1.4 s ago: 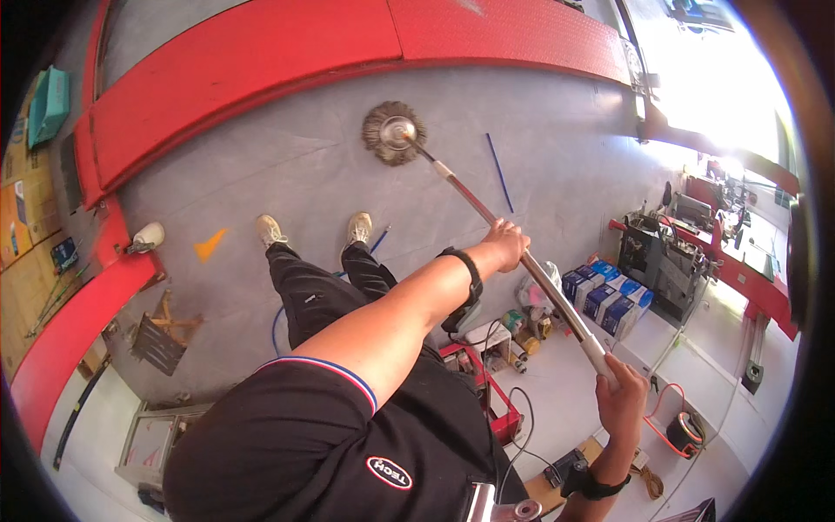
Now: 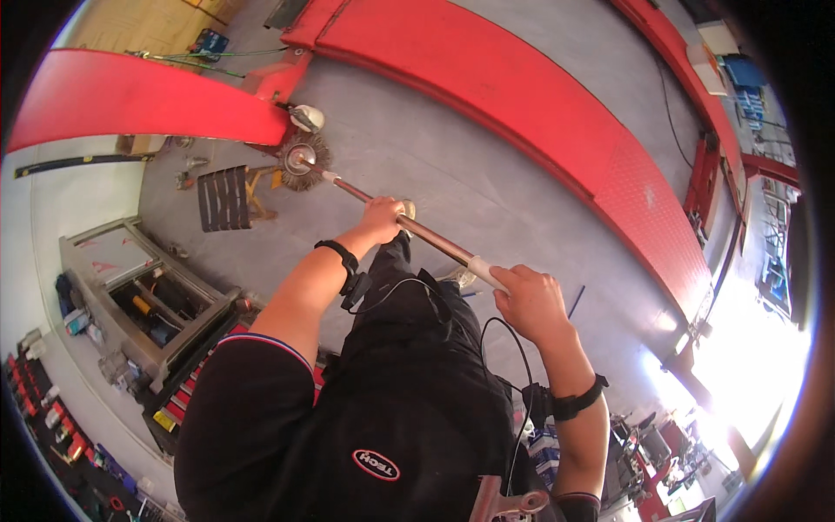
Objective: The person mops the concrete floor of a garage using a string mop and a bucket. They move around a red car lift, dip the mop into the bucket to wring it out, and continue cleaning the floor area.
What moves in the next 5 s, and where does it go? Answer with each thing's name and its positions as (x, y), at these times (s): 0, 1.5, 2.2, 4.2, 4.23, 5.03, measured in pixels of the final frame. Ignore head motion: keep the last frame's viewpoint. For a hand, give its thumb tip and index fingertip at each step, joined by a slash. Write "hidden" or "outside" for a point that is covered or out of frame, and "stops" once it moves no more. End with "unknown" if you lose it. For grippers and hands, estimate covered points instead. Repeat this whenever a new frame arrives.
string mop with metal handle: (359, 194) (346, 235) (334, 244) (172, 263) (167, 262) (149, 272)
left hand: (398, 224)/(401, 216) (404, 241)/(407, 230) (394, 244)/(396, 233) (218, 246)/(216, 242) (212, 244)/(209, 240) (187, 255)/(184, 250)
right hand: (500, 296)/(496, 275) (514, 308)/(509, 290) (496, 298)/(484, 279) (180, 285)/(182, 266) (172, 283)/(175, 264) (136, 288)/(143, 273)

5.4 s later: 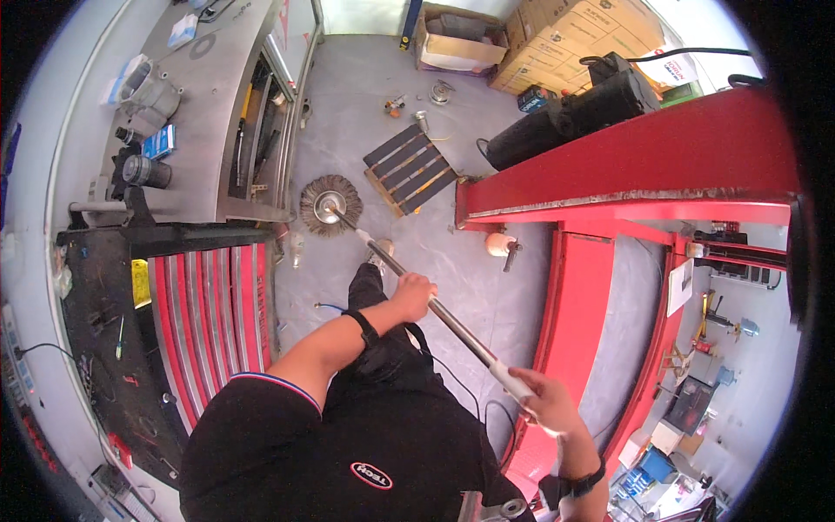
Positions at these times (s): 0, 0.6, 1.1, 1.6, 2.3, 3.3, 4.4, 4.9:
string mop with metal handle: (393, 264) (377, 154) (385, 79) (407, 73) (394, 102) (411, 234) (407, 204) (441, 305)
left hand: (422, 302)/(431, 298) (392, 201)/(398, 197) (379, 86)/(386, 84) (417, 113)/(424, 112) (402, 151)/(409, 149) (413, 279)/(421, 277) (401, 238)/(408, 238) (440, 318)/(445, 313)
right hand: (520, 403)/(510, 374) (442, 296)/(436, 270) (404, 115)/(405, 106) (458, 147)/(456, 139) (454, 205)/(444, 188) (505, 388)/(495, 365) (496, 341)/(482, 321) (544, 414)/(533, 397)

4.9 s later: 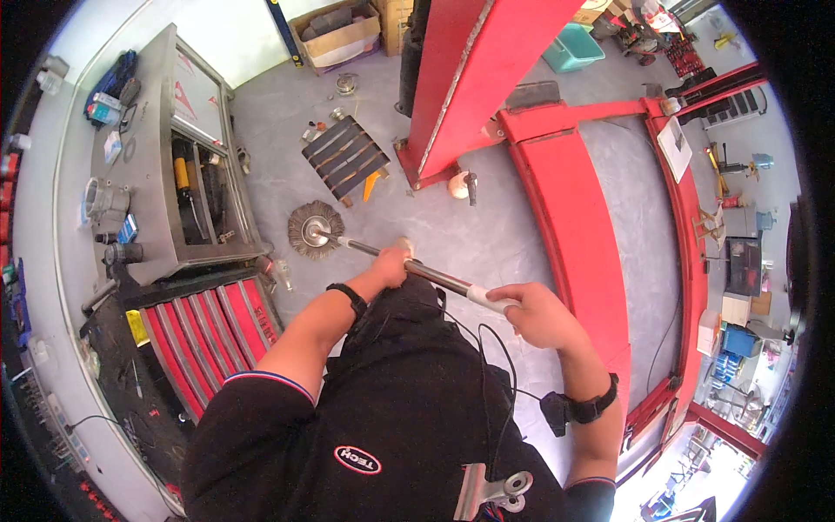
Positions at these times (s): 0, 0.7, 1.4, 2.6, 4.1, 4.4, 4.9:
string mop with metal handle: (373, 251) (496, 224) (394, 273) (387, 301) (584, 310) (585, 316) (491, 355)
left hand: (404, 270)/(408, 263) (529, 254)/(533, 248) (423, 272)/(425, 266) (436, 292)/(437, 282) (596, 330)/(599, 326) (594, 334)/(599, 329) (524, 348)/(528, 341)
right hand: (514, 313)/(493, 298) (661, 275)/(651, 269) (543, 271)/(533, 263) (559, 294)/(548, 285) (663, 402)/(663, 390) (656, 412)/(656, 399) (631, 408)/(626, 400)

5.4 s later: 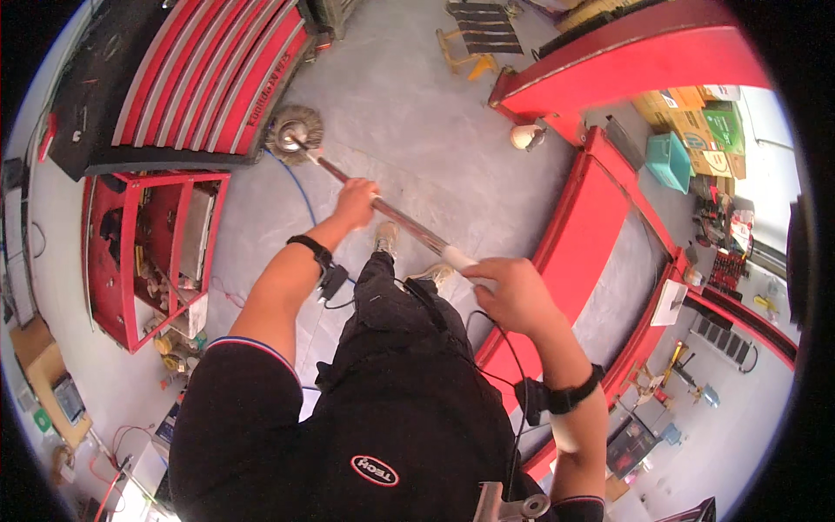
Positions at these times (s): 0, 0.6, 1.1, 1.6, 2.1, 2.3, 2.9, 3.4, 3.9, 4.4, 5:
string mop with metal handle: (381, 206) (466, 281) (533, 376) (485, 339) (333, 264) (333, 273) (471, 382) (483, 409) (390, 366) (285, 311) (384, 378)
left hand: (374, 204)/(379, 198) (467, 303)/(473, 301) (519, 401)/(524, 401) (495, 370)/(501, 368) (361, 275)/(367, 269) (350, 280)/(356, 274) (462, 398)/(468, 397) (475, 423)/(481, 422) (415, 379)/(422, 376) (316, 307)/(319, 300) (392, 381)/(399, 380)
right hand: (485, 292)/(475, 276) (540, 414)/(536, 405) (532, 495)/(537, 487) (545, 476)/(550, 466) (437, 385)/(434, 371) (422, 390)/(421, 377) (483, 493)/(489, 486) (471, 519)/(481, 512) (462, 491)/(464, 483) (371, 416)/(367, 405) (442, 477)/(442, 470)

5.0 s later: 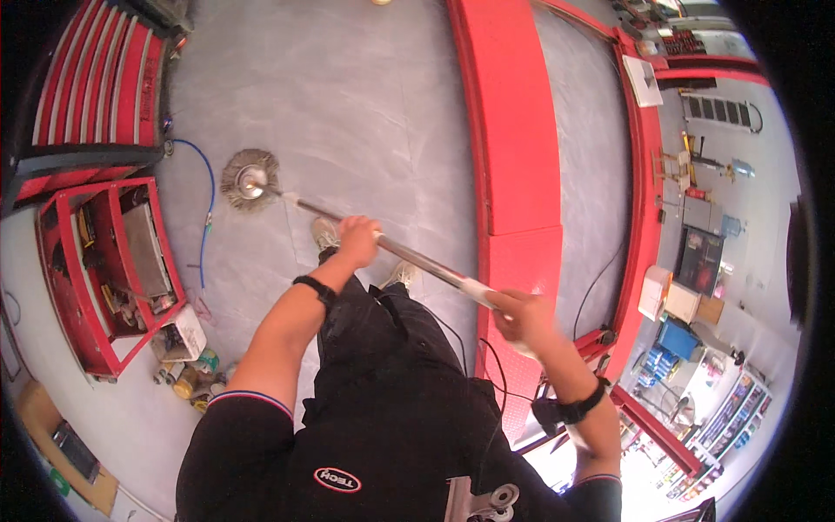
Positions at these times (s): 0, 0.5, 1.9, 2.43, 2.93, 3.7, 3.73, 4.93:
string mop with metal handle: (335, 218) (512, 268) (212, 292) (389, 311) (508, 342) (305, 351) (292, 351) (476, 398)
left hand: (371, 242)/(378, 236) (516, 303)/(522, 301) (252, 290)/(252, 283) (421, 323)/(427, 319) (512, 363)/(517, 359) (353, 346)/(354, 341) (339, 344)/(339, 339) (476, 412)/(483, 408)
right hand: (500, 314)/(490, 299) (579, 414)/(584, 400) (323, 351)/(311, 338) (517, 410)/(514, 402) (550, 461)/(554, 451) (446, 448)/(431, 440) (431, 443)/(414, 435) (507, 491)/(511, 485)

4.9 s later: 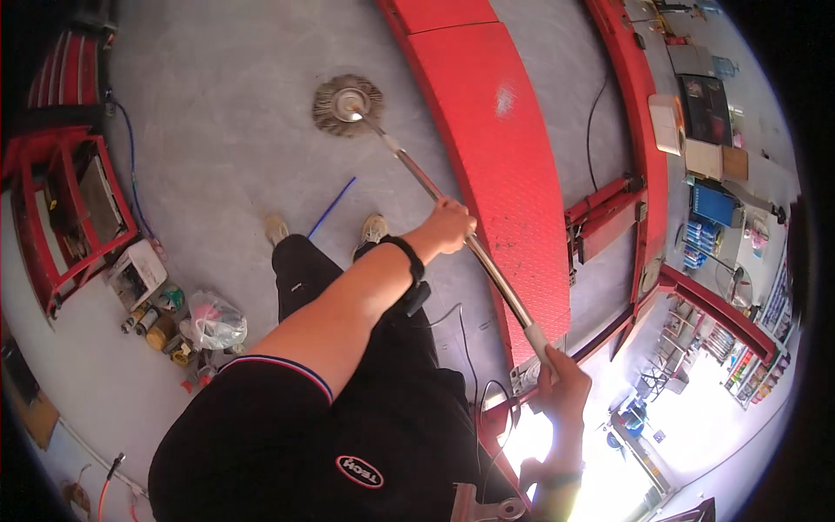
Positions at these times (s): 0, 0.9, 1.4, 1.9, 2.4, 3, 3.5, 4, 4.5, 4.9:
string mop with metal handle: (431, 187) (194, 271) (227, 291) (455, 263) (459, 269) (241, 333) (236, 346) (448, 315) (489, 324) (384, 361)
left hand: (457, 237)/(467, 231) (256, 264)/(253, 256) (281, 283)/(280, 276) (489, 297)/(497, 290) (496, 295)/(503, 289) (301, 311)/(294, 309) (275, 325)/(270, 320) (474, 323)/(481, 319) (504, 332)/(509, 329) (426, 351)/(430, 346)
right hand: (547, 367)/(550, 351) (314, 355)/(288, 339) (357, 356)/(342, 342) (565, 406)/(568, 395) (564, 420)/(566, 407) (380, 427)/(356, 421) (347, 409)/(332, 398) (536, 425)/(538, 417) (542, 441)/(544, 432) (505, 455)/(497, 451)

